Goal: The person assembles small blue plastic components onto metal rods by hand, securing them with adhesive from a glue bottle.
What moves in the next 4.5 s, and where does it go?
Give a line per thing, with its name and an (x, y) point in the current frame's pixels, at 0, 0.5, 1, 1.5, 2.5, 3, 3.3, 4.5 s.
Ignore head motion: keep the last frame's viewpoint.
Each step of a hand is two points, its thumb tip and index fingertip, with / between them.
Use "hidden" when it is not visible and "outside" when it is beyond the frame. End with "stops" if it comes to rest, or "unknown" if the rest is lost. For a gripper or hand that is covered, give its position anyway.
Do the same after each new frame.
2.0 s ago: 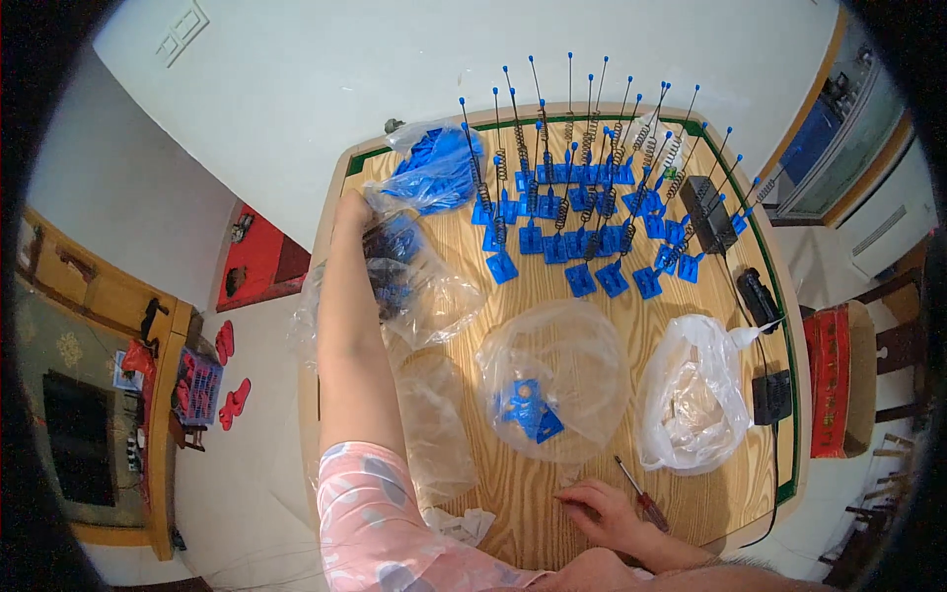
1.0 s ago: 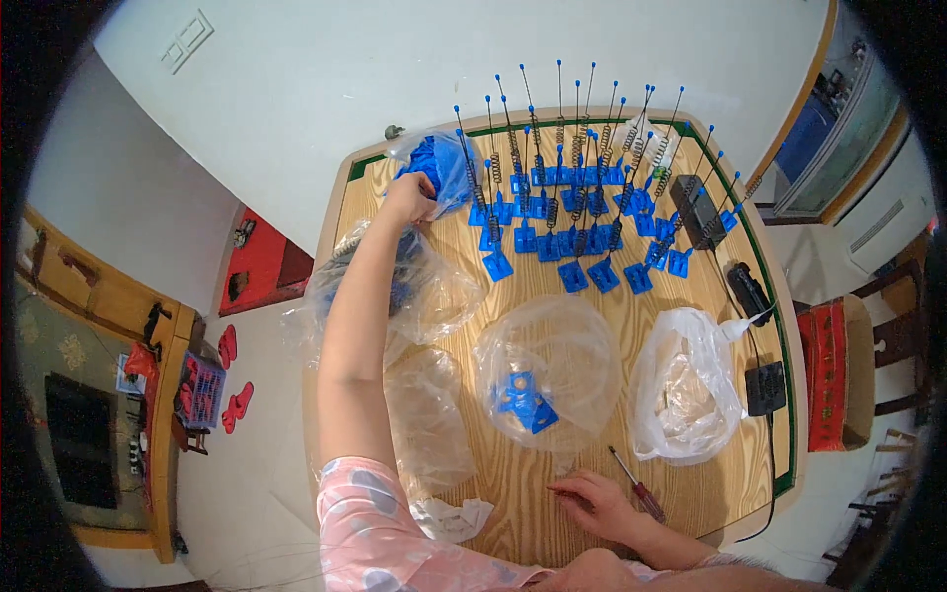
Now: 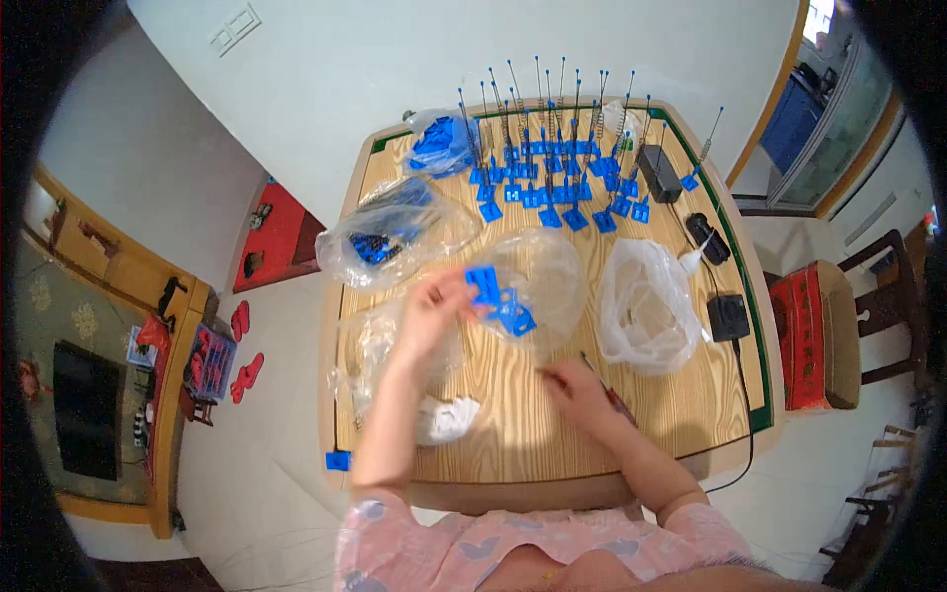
blue plastic base with slots: (482, 286) (531, 394) (539, 404) stops
blue square plate with round hole: hidden (521, 316) (535, 336) (534, 360) (524, 370) (524, 383) (511, 386) (505, 386)
white glue bottle with long nozzle: (691, 262) (691, 262) (691, 262) (691, 262) (691, 262) (691, 262) (691, 262) (674, 374)
left hand: (472, 288)/(473, 271) (526, 383)/(526, 372) (533, 382)/(525, 372) (518, 374)/(519, 364) (511, 380)/(518, 373) (508, 391)/(514, 383) (499, 391)/(510, 369) (486, 391)/(508, 374)
right hand: (548, 384)/(543, 374) (523, 312)/(527, 305) (546, 342)/(544, 330) (546, 369)/(547, 358) (541, 379)/(537, 358) (541, 387)/(537, 364) (697, 280)/(704, 266) (665, 391)/(665, 363)

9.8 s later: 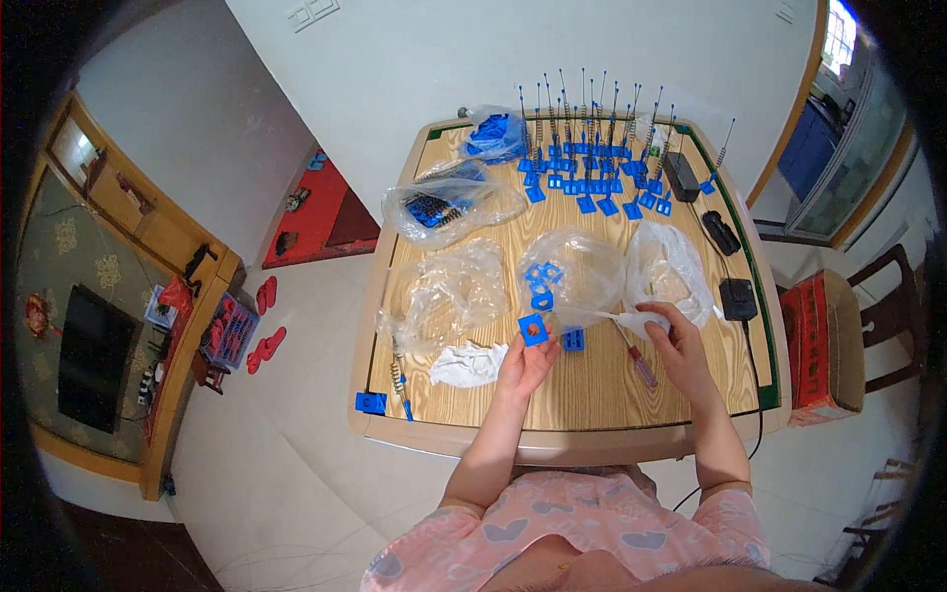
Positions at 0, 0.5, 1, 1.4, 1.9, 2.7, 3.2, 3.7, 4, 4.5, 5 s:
white glue bottle with long nozzle: (642, 323) (642, 322) (645, 324) (648, 325) (637, 343) (637, 343) (637, 343) (650, 342) (651, 341) (652, 340) (725, 239)
right hand: (651, 326)/(642, 311) (651, 326)/(643, 309) (652, 327)/(644, 311) (655, 330)/(647, 313) (644, 343)/(637, 328) (645, 343)/(638, 327) (645, 344)/(637, 328) (656, 343)/(649, 325) (658, 343)/(650, 326) (662, 340)/(653, 325) (722, 249)/(733, 231)

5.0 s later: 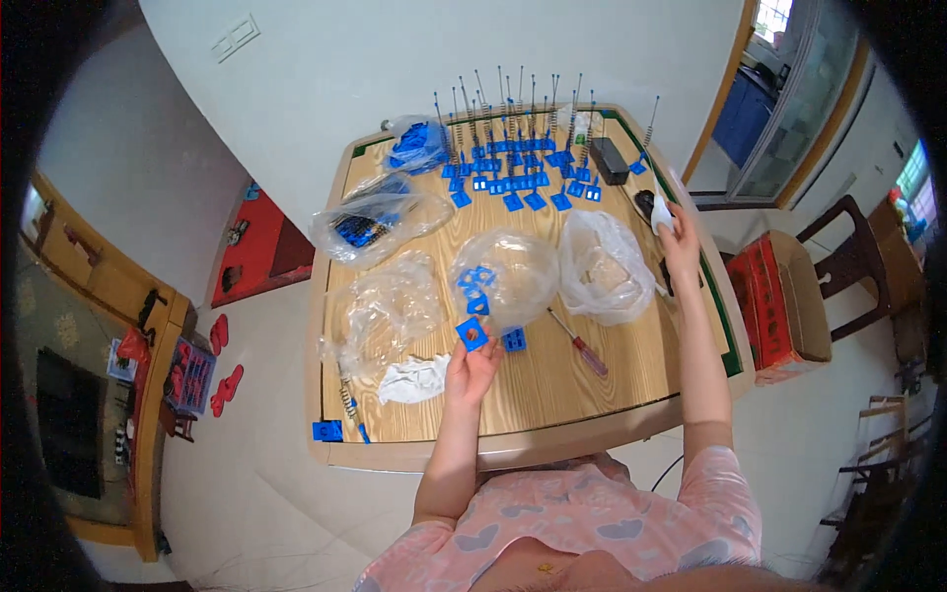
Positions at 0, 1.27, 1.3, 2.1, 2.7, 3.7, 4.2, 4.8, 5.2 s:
blue plastic base with slots: (513, 339) (513, 339) (513, 339) (513, 339) (516, 337) (503, 359) (519, 351) (507, 350) (505, 361)
blue square plate with round hole: (472, 334) (482, 346) (483, 347) (511, 375) (559, 360) (558, 362) (561, 363) (563, 361) (521, 356)
white glue bottle with long nozzle: (661, 218) (639, 221) stops
left hand: (457, 343)/(473, 322) (467, 352)/(489, 328) (467, 351)/(490, 327) (488, 375)/(533, 348) (515, 341)/(500, 348) (506, 363)/(501, 341) (507, 367)/(512, 347) (499, 359)/(503, 342) (504, 373)/(501, 349)
right hand: (660, 228)/(669, 208) (560, 341)/(554, 334) (550, 347)/(542, 341) (531, 367)/(507, 370) (578, 359)/(553, 358) (576, 362)/(553, 359) (577, 363)/(555, 361) (578, 363)/(552, 359) (530, 366)/(522, 346)

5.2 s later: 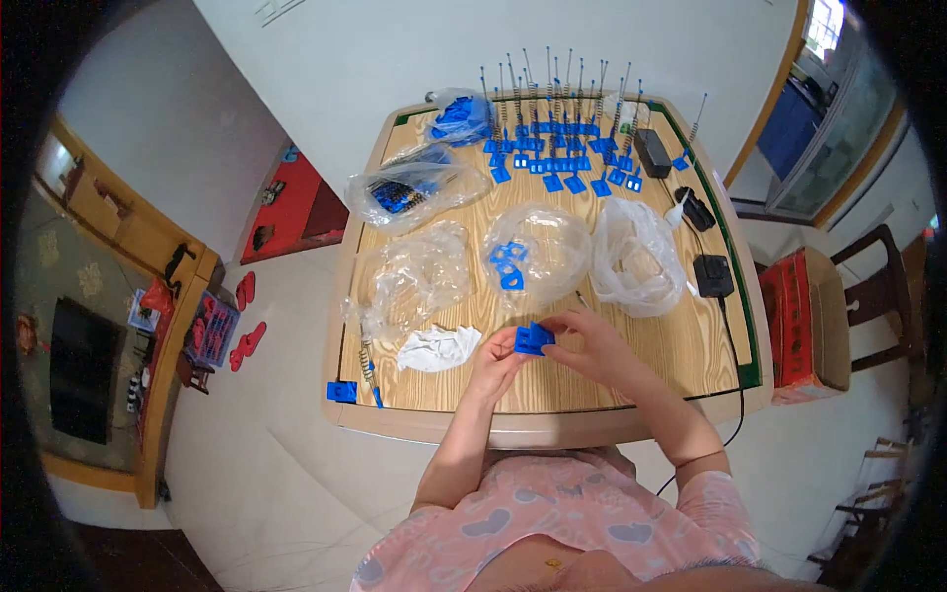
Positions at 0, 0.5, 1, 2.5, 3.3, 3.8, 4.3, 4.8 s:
blue plastic base with slots: (528, 340) (510, 330) (492, 329) (492, 328) (490, 328) stops
left hand: (525, 353)/(525, 328) (508, 344)/(505, 318) (491, 343)/(487, 315) (491, 344)/(484, 316) stops
right hand: (552, 348)/(546, 326) (517, 349)/(514, 320) (501, 347)/(495, 324) (501, 345)/(497, 324) (497, 347)/(490, 322) stops

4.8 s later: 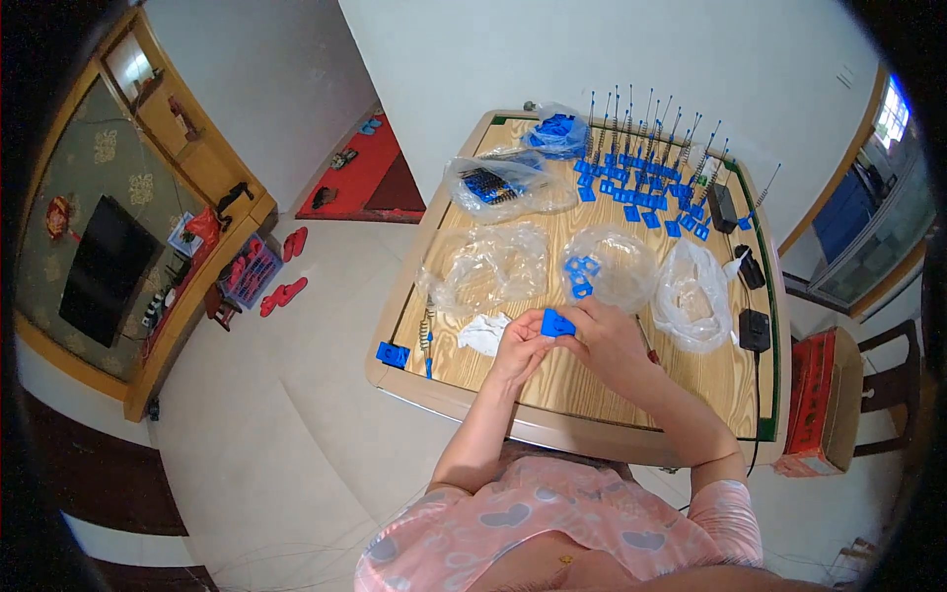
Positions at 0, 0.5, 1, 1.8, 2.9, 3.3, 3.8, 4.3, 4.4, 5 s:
blue plastic base with slots: (556, 324) (558, 324) (562, 319) (561, 319) (560, 320) (556, 325) (554, 325) (564, 326) (564, 324) (585, 309)
left hand: (551, 338)/(552, 314) (551, 338)/(555, 312) (548, 330)/(559, 311) (544, 324)/(557, 312) (544, 322)/(556, 312) (547, 320)/(550, 315) (543, 319)/(548, 314) (554, 320)/(559, 314) (556, 319)/(561, 313) (573, 308)/(577, 299)
right hand: (563, 343)/(567, 318) (564, 343)/(568, 318) (572, 337)/(571, 308) (566, 336)/(570, 309) (566, 340)/(570, 312) (562, 343)/(564, 313) (573, 333)/(577, 308) (583, 323)/(582, 319) (584, 322)/(585, 319) (601, 309)/(602, 305)

